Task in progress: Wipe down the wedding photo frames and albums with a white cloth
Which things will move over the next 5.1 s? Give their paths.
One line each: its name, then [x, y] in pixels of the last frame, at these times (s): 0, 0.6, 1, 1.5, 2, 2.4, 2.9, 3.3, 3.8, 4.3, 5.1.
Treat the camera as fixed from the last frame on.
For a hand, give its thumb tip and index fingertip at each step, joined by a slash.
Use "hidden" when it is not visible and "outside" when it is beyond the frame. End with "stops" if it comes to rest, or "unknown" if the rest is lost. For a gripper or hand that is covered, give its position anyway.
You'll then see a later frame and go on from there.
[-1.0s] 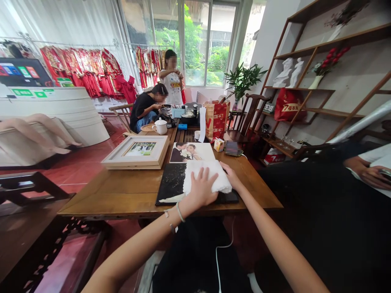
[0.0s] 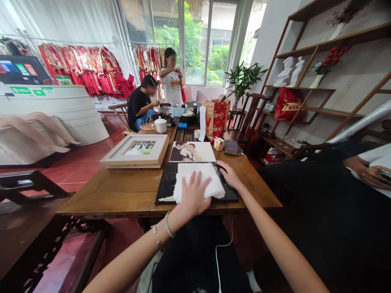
white cloth: [198, 181] [189, 178] [184, 182] [176, 165] [168, 193] [176, 164] [174, 195] [182, 164] [187, 193] [193, 166] [203, 183]
left hand: [209, 197]/[210, 179] [195, 195]/[203, 177] [188, 200]/[199, 182] [182, 174]/[188, 164] [170, 213]/[185, 193] [183, 171]/[187, 163] [177, 216]/[191, 195] [189, 172]/[193, 164] [189, 215]/[203, 192] [201, 176]/[204, 164] [223, 202]/[216, 181]

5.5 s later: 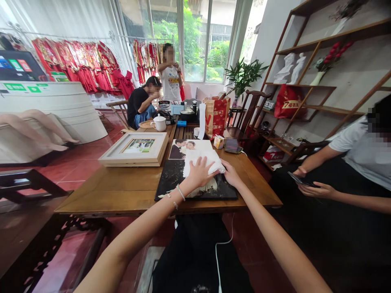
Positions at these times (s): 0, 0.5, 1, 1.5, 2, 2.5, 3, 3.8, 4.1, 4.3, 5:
white cloth: [203, 164] [215, 195] [204, 168] [213, 189] [206, 172] [202, 176] [199, 173] [194, 186] [193, 177] [191, 162] [191, 191]
left hand: [217, 173]/[215, 162] [235, 218]/[231, 193] [220, 177]/[216, 166] [235, 207]/[227, 184] [224, 185]/[218, 169] [217, 191]/[216, 174] [212, 188]/[212, 173] [208, 205]/[210, 185] [207, 192]/[208, 176] [203, 172]/[202, 162] [205, 213]/[209, 190]

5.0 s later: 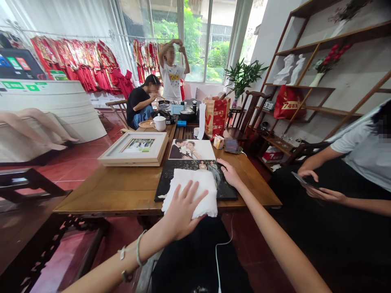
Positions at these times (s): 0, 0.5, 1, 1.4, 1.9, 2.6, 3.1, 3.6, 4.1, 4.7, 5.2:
white cloth: [191, 192] [185, 162] [178, 184] [178, 175] [177, 161] [173, 185] [176, 165] [184, 188] [188, 169] [195, 173] [207, 184]
left hand: [205, 215]/[209, 192] [196, 171]/[195, 161] [192, 202]/[195, 184] [189, 188]/[192, 174] [187, 169]/[186, 162] [185, 200]/[187, 185] [188, 174]/[185, 169] [198, 205]/[200, 187] [201, 181]/[201, 168] [210, 184]/[209, 172] [223, 203]/[222, 184]

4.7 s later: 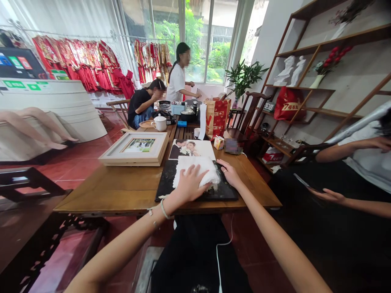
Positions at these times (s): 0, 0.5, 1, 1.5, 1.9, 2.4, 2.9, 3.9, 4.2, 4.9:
white cloth: [195, 173] [207, 183] [203, 164] [215, 191] [210, 185] [204, 169] [207, 187] [207, 196] [207, 186] [201, 161]
left hand: [210, 184]/[209, 172] [223, 203]/[222, 184] [218, 175]/[215, 165] [233, 208]/[227, 187] [227, 200]/[222, 182] [219, 182]/[218, 167] [221, 210]/[224, 187] [221, 221]/[223, 194] [221, 208]/[222, 187] [214, 170]/[212, 163]

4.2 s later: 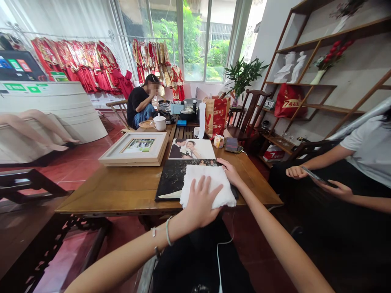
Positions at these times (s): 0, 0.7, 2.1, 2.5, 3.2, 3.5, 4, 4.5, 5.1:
white cloth: [207, 186] [201, 160] [191, 170] [189, 189] [186, 165] [184, 189] [185, 165] [184, 165] [182, 182]
left hand: [222, 207]/[222, 185] [214, 169]/[212, 162] [203, 182]/[205, 169] [203, 208]/[206, 186] [198, 175]/[198, 165] [196, 208]/[201, 187] [196, 176]/[196, 166] [196, 177]/[197, 166] [194, 200]/[198, 183]

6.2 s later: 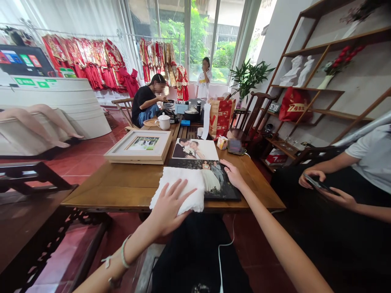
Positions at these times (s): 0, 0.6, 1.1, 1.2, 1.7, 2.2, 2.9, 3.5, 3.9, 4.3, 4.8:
white cloth: [179, 189] [180, 157] [178, 160] [177, 166] [177, 186] [185, 154] [187, 192] [189, 159] [197, 198] [200, 169] [208, 175]
left hand: [190, 210]/[196, 190] [190, 163]/[187, 156] [188, 170]/[187, 163] [186, 177]/[187, 169] [187, 205]/[193, 187] [195, 163]/[192, 156] [197, 213]/[203, 191] [200, 168]/[199, 159] [205, 220]/[214, 196] [212, 180]/[212, 169] [220, 190]/[221, 175]

